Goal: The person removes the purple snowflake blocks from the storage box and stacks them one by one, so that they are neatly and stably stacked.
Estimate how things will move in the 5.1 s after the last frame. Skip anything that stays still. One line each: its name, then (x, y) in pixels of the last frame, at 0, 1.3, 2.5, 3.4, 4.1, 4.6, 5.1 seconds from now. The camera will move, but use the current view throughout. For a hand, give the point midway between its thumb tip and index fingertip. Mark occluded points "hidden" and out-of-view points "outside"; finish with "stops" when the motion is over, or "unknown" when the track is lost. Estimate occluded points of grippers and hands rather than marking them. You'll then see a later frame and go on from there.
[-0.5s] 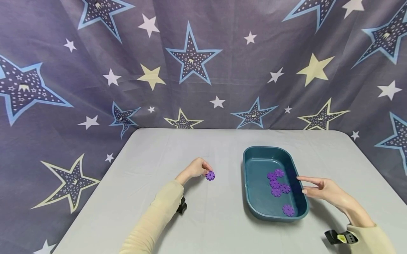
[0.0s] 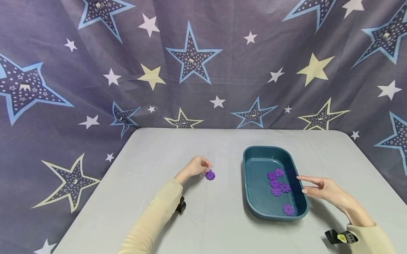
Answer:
left hand: (206, 169) (253, 179) (271, 197) (275, 206) stops

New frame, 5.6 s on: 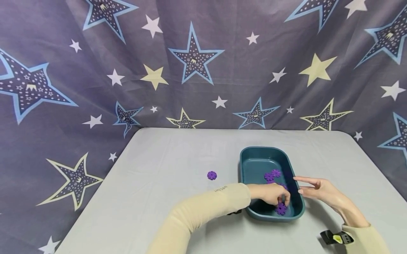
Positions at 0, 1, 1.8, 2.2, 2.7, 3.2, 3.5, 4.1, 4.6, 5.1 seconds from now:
purple snowflake block: (281, 209) (274, 202) (262, 183) (251, 177) (235, 172) (224, 172) (221, 172) (215, 172) (213, 173) (212, 174)
left hand: (276, 204) (270, 195) (258, 179) (246, 173) (230, 168) (218, 169) (215, 169) (209, 169) stops

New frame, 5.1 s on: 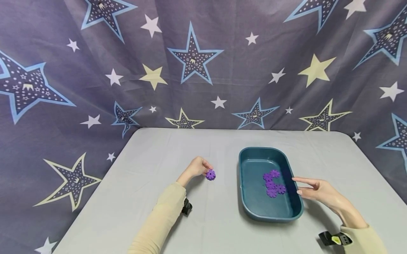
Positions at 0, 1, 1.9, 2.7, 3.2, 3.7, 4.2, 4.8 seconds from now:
left hand: (206, 170) (206, 170) (223, 162) (247, 165) (259, 175) (266, 185) (265, 192) (267, 192)

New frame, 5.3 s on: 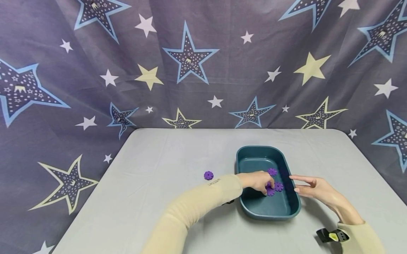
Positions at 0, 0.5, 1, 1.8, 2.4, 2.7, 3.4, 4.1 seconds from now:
purple snowflake block: (270, 191) (269, 192) (268, 192) (264, 191) (262, 186) (259, 182) (245, 175) (228, 173)
left hand: (265, 191) (263, 193) (263, 193) (259, 188) (257, 182) (254, 179) (240, 172) (223, 170)

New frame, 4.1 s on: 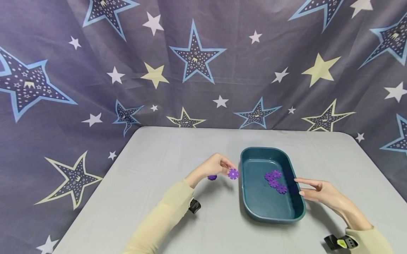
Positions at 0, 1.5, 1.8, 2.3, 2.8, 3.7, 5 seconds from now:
purple snowflake block: (233, 174) (212, 174) stops
left hand: (227, 170) (204, 170) (205, 170) (205, 170) (206, 170) (214, 176) (211, 176)

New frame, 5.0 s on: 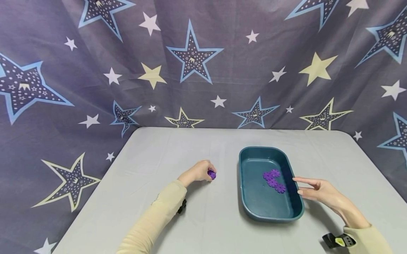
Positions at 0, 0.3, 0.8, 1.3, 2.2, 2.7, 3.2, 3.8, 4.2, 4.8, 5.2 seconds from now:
left hand: (210, 176) (212, 172) (219, 162) (235, 159) (266, 165) (276, 171) (277, 173) (277, 181) (274, 184) (270, 184) (270, 183)

